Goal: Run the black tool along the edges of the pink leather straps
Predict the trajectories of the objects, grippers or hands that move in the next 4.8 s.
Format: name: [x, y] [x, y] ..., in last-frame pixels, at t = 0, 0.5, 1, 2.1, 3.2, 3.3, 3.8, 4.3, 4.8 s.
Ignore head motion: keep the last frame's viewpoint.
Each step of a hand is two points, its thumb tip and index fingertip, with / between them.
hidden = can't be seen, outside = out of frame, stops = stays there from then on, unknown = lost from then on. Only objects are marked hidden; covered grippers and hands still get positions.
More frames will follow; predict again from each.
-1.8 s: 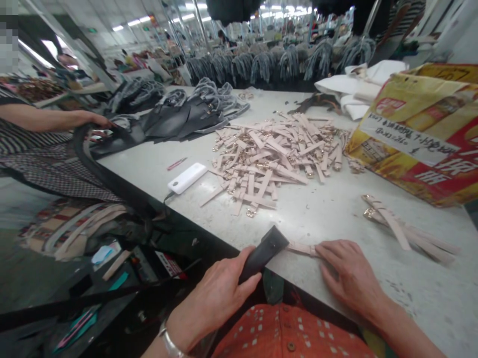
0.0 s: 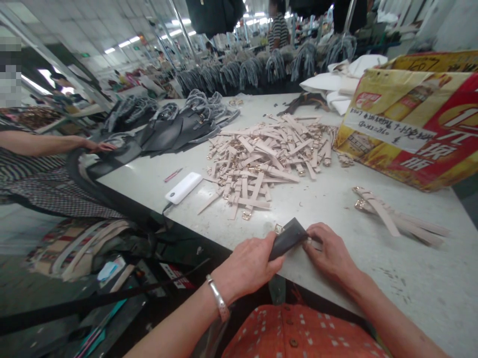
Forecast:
black handheld trimming tool: [285, 241] [276, 242] [262, 237] [257, 255] [261, 255] [261, 251] [262, 251] [270, 267] [286, 261]
pink leather strap with buckle: [310, 242] [306, 241] [299, 242] [303, 251] [305, 251] [305, 251] [305, 252] [309, 251] [309, 248]
left hand: [282, 258]/[276, 250] [273, 260]/[270, 252] [258, 254]/[257, 249] [249, 276]/[251, 267] [255, 274]/[255, 262] [255, 271]/[255, 259] [257, 271]/[254, 263] [259, 293]/[261, 268] [281, 283]/[279, 259]
right hand: [308, 245]/[305, 241] [307, 244]/[303, 240] [304, 242]/[300, 242] [291, 251]/[291, 254] [298, 250]/[289, 242] [298, 249]/[287, 240] [297, 248]/[286, 237] [301, 247]/[295, 247] [305, 241]/[293, 230]

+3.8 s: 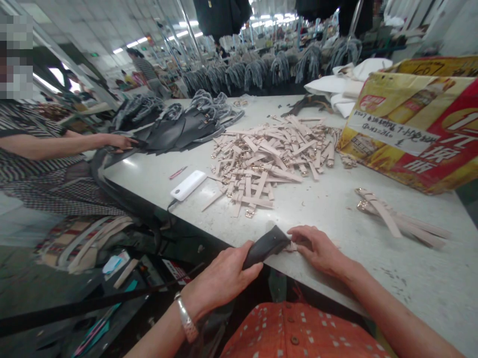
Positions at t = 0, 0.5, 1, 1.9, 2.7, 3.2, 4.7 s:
black handheld trimming tool: [265, 248] [273, 263] [289, 258] [285, 247] [266, 245] [265, 245] [234, 249]
pink leather strap with buckle: [308, 249] [311, 248] [310, 245] [310, 239] [308, 244] [306, 247] [389, 235]
left hand: [260, 266]/[257, 259] [262, 288]/[265, 264] [284, 279]/[282, 256] [280, 267]/[277, 249] [262, 262]/[259, 256] [262, 263]/[260, 258] [231, 270]/[233, 250]
right hand: [300, 247]/[289, 235] [303, 245]/[297, 246] [308, 239]/[296, 228] [310, 238]/[300, 219] [309, 250]/[304, 240] [299, 248]/[296, 242] [286, 207]/[281, 207]

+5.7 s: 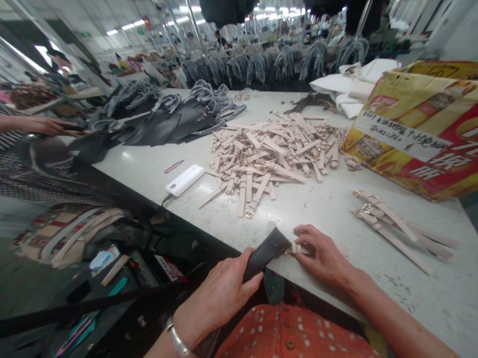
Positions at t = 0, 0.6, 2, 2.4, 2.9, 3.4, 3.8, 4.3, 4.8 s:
black handheld trimming tool: [265, 254] [268, 254] [272, 255] [271, 255] [273, 256] [274, 251] [281, 250] [274, 253] [275, 251]
left hand: [259, 275]/[259, 265] [262, 276]/[261, 265] [267, 278]/[262, 267] [262, 277]/[262, 263] [265, 275]/[264, 267] [267, 267]/[261, 260] [276, 267]/[269, 263] [267, 270]/[263, 262] [270, 268]/[262, 264]
right hand: [301, 254]/[296, 250] [306, 253]/[299, 253] [306, 256]/[303, 258] [306, 250]/[307, 259] [311, 252]/[308, 256] [314, 258]/[308, 252] [314, 257]/[309, 252] [314, 258]/[308, 249] [321, 260]/[313, 248]

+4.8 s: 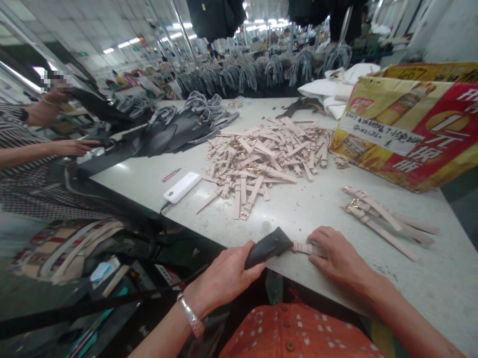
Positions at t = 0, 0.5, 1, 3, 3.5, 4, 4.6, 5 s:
black handheld trimming tool: [267, 249] [272, 242] [277, 247] [218, 239] [219, 246] [242, 252] [251, 249] [249, 246]
pink leather strap with buckle: [309, 250] [310, 248] [311, 248] [403, 204] stops
pink leather strap with buckle: [253, 194] [253, 194] [253, 194] [253, 194] [264, 212] [290, 242] [297, 242] [296, 242]
left hand: [262, 264]/[256, 262] [269, 258]/[262, 257] [276, 265]/[268, 260] [216, 254]/[216, 247] [218, 262]/[218, 252] [238, 271]/[238, 257] [242, 268]/[241, 258] [242, 265]/[240, 256]
right hand: [313, 256]/[305, 244] [311, 254]/[308, 249] [308, 253]/[307, 248] [289, 210]/[282, 200] [258, 214]/[260, 214] [282, 244]/[277, 240] [288, 244]/[280, 244] [295, 246]/[281, 243]

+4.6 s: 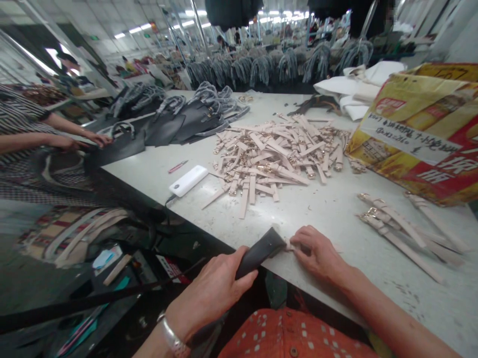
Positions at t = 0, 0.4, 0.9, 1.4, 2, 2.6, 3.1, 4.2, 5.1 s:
black handheld trimming tool: [260, 253] [258, 249] [261, 249] [260, 248] [261, 248] [263, 250] [261, 256] [268, 245] [289, 245]
left hand: [251, 273]/[249, 260] [250, 269]/[247, 258] [253, 267]/[251, 259] [254, 266]/[251, 263] [254, 267]/[250, 265] [257, 267]/[253, 262] [256, 274]/[252, 264] [264, 262]/[257, 261] [284, 265]/[275, 257]
right hand: [298, 249]/[290, 249] [306, 252]/[291, 248] [296, 253]/[290, 249] [296, 251]/[293, 251] [292, 247]/[295, 251] [293, 238]/[294, 242] [295, 235]/[296, 240] [306, 245]/[294, 235] [310, 254]/[311, 242]

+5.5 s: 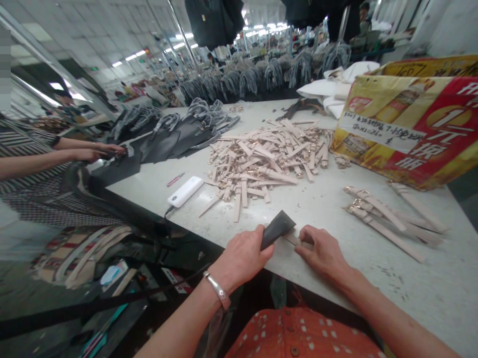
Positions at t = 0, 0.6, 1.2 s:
black handheld trimming tool: [276, 230] [282, 225] [259, 230]
left hand: [272, 246]/[265, 242] [276, 243]/[269, 238] [257, 247]/[251, 248]

